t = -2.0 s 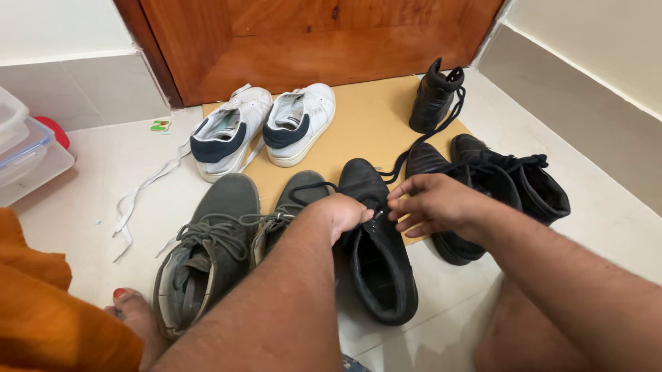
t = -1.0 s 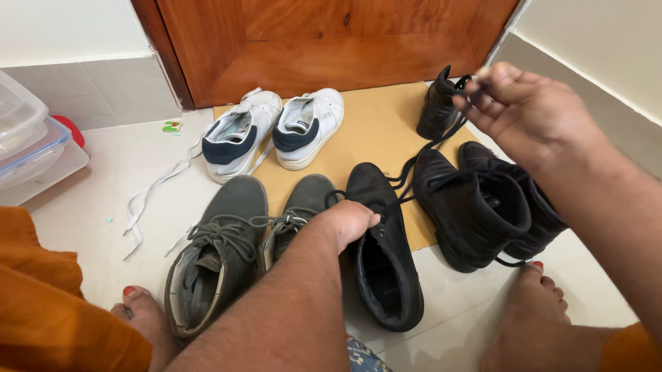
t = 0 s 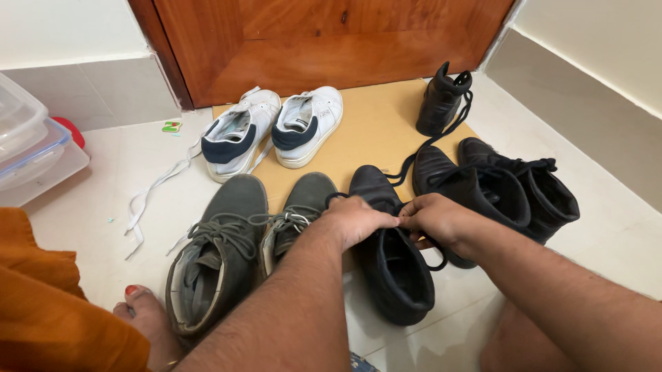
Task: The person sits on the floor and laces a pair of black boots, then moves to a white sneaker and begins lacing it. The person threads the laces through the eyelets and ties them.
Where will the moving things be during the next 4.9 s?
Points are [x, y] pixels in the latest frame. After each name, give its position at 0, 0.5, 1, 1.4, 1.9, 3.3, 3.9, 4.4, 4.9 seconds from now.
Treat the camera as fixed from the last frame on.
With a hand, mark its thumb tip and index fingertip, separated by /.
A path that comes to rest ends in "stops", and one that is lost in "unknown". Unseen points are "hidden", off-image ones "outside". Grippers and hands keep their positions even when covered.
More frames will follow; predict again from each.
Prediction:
black boot lace: [405, 227] [421, 199] [454, 146] [480, 145] [440, 192] [402, 214] [394, 211] [419, 168] [366, 162]
left hand: [395, 224]/[370, 216] [392, 228]/[380, 225] [385, 228]/[376, 225] [384, 230]/[375, 226] [385, 220]/[385, 225] [367, 228]/[351, 228] [375, 180]/[355, 187] [402, 124]/[408, 147] [314, 79]/[335, 97]
right hand: [399, 222]/[398, 227] [428, 176]/[426, 180] [507, 91]/[500, 81] [557, 85]/[551, 80] [463, 155]/[465, 174] [410, 218]/[417, 221] [421, 185]/[402, 197] [418, 107]/[409, 110] [517, 138]/[516, 133]

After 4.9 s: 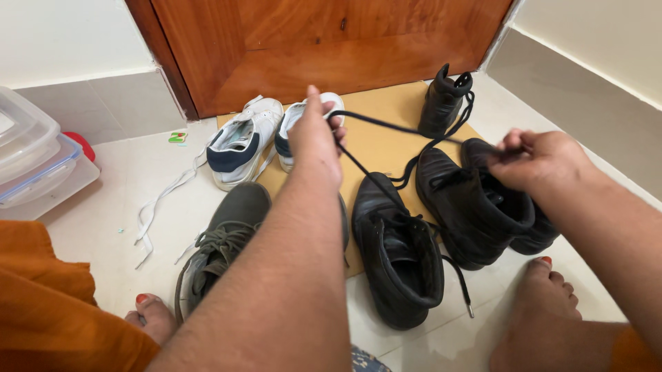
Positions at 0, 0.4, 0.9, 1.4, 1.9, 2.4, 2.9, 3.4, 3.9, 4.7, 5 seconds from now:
black leather ankle boot: [396, 251] [396, 251] [396, 251] [396, 251] [395, 253] [393, 253] [398, 253] [395, 250] [430, 251] [430, 250] [443, 252]
black boot lace: [367, 165] [364, 164] [398, 195] [421, 193] [396, 200] [389, 204] [392, 202] [393, 208] [412, 198] [393, 189] [428, 203]
left hand: [312, 86]/[334, 103] [282, 133]/[293, 134] [328, 133]/[324, 142] [386, 164]/[373, 167] [365, 227]/[363, 230] [358, 231]/[360, 231] [373, 225]/[374, 226] [371, 226]/[356, 221] [412, 211]/[390, 189] [345, 143]/[337, 142] [421, 209]/[419, 197]
right hand: [519, 136]/[517, 132] [506, 154]/[498, 153] [468, 137]/[459, 138] [458, 143]/[453, 143] [392, 218]/[390, 213] [381, 228]/[380, 224] [388, 205]/[388, 207] [387, 226]/[396, 226] [452, 221]/[443, 221] stops

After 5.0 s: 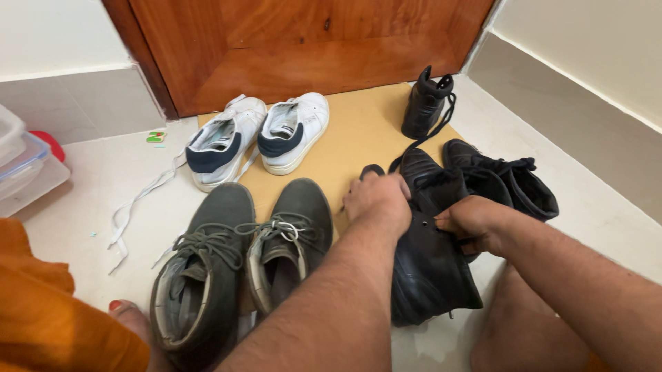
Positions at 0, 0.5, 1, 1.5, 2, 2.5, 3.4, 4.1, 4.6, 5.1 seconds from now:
black leather ankle boot: [427, 253] [422, 253] [412, 250] [413, 254] [418, 253] [412, 250] [411, 250] [377, 252] [383, 253] [379, 250]
black boot lace: [412, 205] [414, 210] [368, 148] [385, 202] [351, 193] [376, 178] [327, 180] [335, 221] [318, 208] [318, 208]
left hand: [405, 210]/[403, 198] [409, 203]/[392, 198] [329, 86]/[326, 98] [375, 177]/[388, 177] [416, 202]/[395, 196] [349, 114]/[360, 113] [224, 110]/[217, 108] [317, 131]/[306, 133] [390, 224]/[359, 212] [362, 222]/[343, 224]
right hand: [438, 221]/[431, 223] [439, 220]/[432, 221] [437, 219]/[430, 221] [434, 220]/[427, 222] [438, 222]/[430, 222] [436, 219]/[430, 220] [435, 219]/[430, 221] [396, 213]/[394, 221] [393, 236]/[401, 225] [408, 225]/[413, 226]

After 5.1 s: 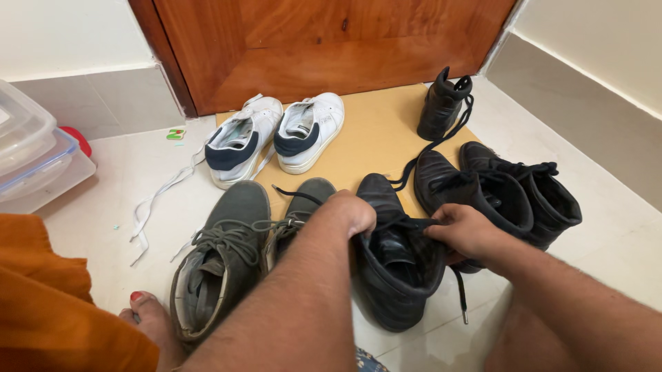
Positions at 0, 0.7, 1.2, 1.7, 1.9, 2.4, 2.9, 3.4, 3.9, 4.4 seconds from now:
black boot lace: [393, 220] [406, 172] [379, 192] [407, 206] [401, 213] [409, 215] [405, 215] [408, 219] [411, 223] [409, 231]
left hand: [376, 225]/[358, 226] [385, 137]/[374, 140] [324, 158]/[314, 156] [410, 194]/[397, 206] [406, 204]/[390, 210] [408, 206]/[390, 198] [404, 205]/[394, 214] [407, 213]/[394, 217] [411, 224]/[387, 212] [404, 231]/[379, 220]
right hand: [423, 229]/[428, 230] [412, 182]/[416, 189] [427, 189]/[423, 192] [412, 196]/[416, 200] [415, 221]/[425, 229] [437, 232]/[429, 231] [435, 231]/[429, 234] [435, 231]/[430, 233] [427, 228]/[419, 229] [408, 220]/[407, 224]

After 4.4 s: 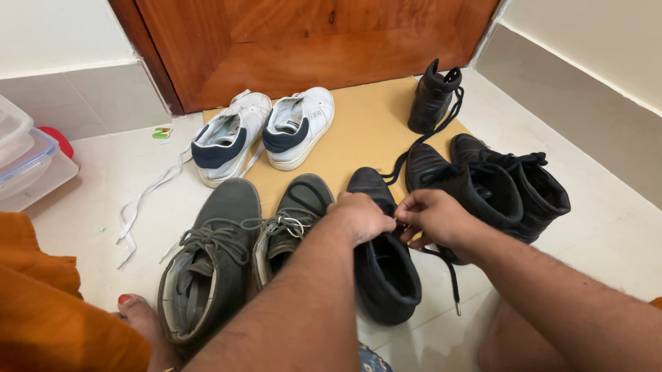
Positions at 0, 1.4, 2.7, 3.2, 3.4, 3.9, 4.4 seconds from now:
black boot lace: [401, 225] [410, 241] [433, 195] [423, 266] [424, 271] [424, 251] [425, 259]
left hand: [396, 226]/[371, 214] [384, 235]/[365, 219] [389, 232]/[374, 228] [368, 234]/[361, 218] [359, 228]/[345, 218] [369, 199]/[358, 207] [363, 193]/[350, 205]
right hand: [400, 214]/[399, 218] [389, 234]/[394, 232] [486, 101]/[480, 107] [377, 236]/[405, 248] [387, 237]/[407, 252] [427, 213]/[417, 206] [414, 241]/[409, 230]

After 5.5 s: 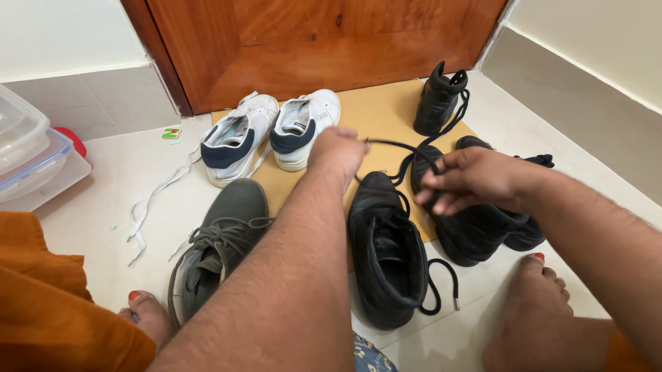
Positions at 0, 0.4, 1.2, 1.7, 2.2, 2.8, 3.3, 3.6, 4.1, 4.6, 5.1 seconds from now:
black leather ankle boot: [386, 251] [387, 252] [383, 252] [385, 252] [389, 253] [392, 253] [423, 255] [419, 252] [415, 250] stops
black boot lace: [393, 147] [400, 182] [381, 206] [380, 206] [379, 206] [380, 209] [398, 204] [380, 190] [336, 156] [325, 154] [323, 156]
left hand: [370, 143]/[358, 135] [376, 223]/[354, 209] [345, 216]/[353, 228] [343, 219]/[351, 226] [358, 225]/[363, 234] [358, 214]/[365, 221] [372, 200]/[376, 204] [336, 164]/[336, 166] [239, 93]/[234, 96] [189, 79]/[198, 82] [183, 88]/[194, 92]
right hand: [429, 174]/[427, 185] [403, 173]/[401, 182] [387, 225]/[385, 220] [384, 225]/[383, 221] [382, 202]/[404, 195] [392, 226]/[397, 229] [436, 226]/[433, 227] [443, 222]/[439, 224] [440, 222]/[436, 224] stops

